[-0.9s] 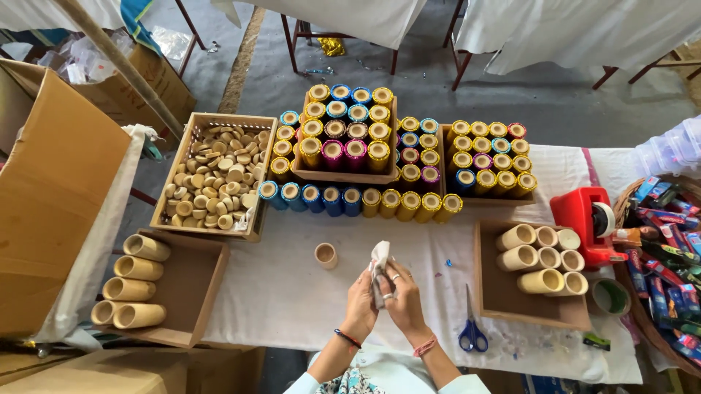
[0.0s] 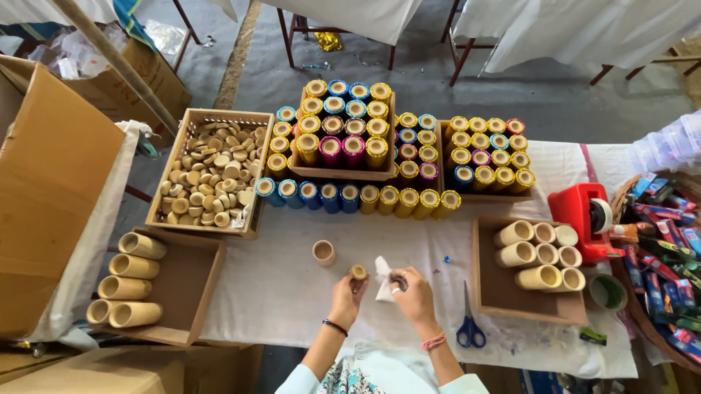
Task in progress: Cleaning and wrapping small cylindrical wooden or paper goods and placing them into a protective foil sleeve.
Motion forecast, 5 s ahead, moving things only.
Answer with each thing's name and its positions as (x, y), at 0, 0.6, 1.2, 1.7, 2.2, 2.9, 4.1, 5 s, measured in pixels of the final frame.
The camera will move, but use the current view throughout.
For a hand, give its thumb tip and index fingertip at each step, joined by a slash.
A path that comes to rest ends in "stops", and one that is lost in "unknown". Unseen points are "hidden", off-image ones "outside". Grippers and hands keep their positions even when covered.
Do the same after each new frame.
white wiping cloth: (383, 279) (440, 275) (264, 272) (246, 222) (236, 229) stops
small round wooden lid: (358, 271) (329, 251) stops
gold and silver foil sheet: hidden hidden hidden outside outside outside (353, 306) (367, 280)
left hand: (352, 272)/(359, 270) (325, 290)/(323, 281) (297, 334)/(297, 325) outside outside outside (316, 300)/(315, 302) (371, 313)/(357, 272)
right hand: (393, 284)/(392, 276) (445, 285)/(450, 278) (304, 287)/(294, 275) (265, 247)/(261, 238) (292, 259)/(285, 250) (235, 293)/(229, 286) (380, 272)/(379, 272) (374, 227)/(384, 216)

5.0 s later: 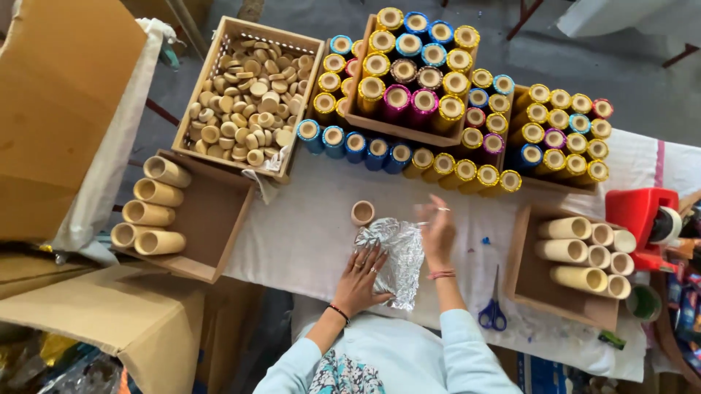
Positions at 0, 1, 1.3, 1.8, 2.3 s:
plain wooden tube: (363, 213) (397, 261) (402, 260) (383, 265) (388, 267)
gold and silver foil sheet: (392, 260) (375, 243) (394, 246) (394, 241) (405, 242)
left hand: (392, 296)/(384, 252) (365, 278)/(356, 244) (383, 283)/(374, 243) (372, 294)/(358, 253) (374, 279)/(378, 266)
right hand: (414, 211)/(427, 199) (404, 271)/(414, 256) (411, 273)/(421, 257) (392, 278)/(401, 261) (390, 281)/(395, 264)

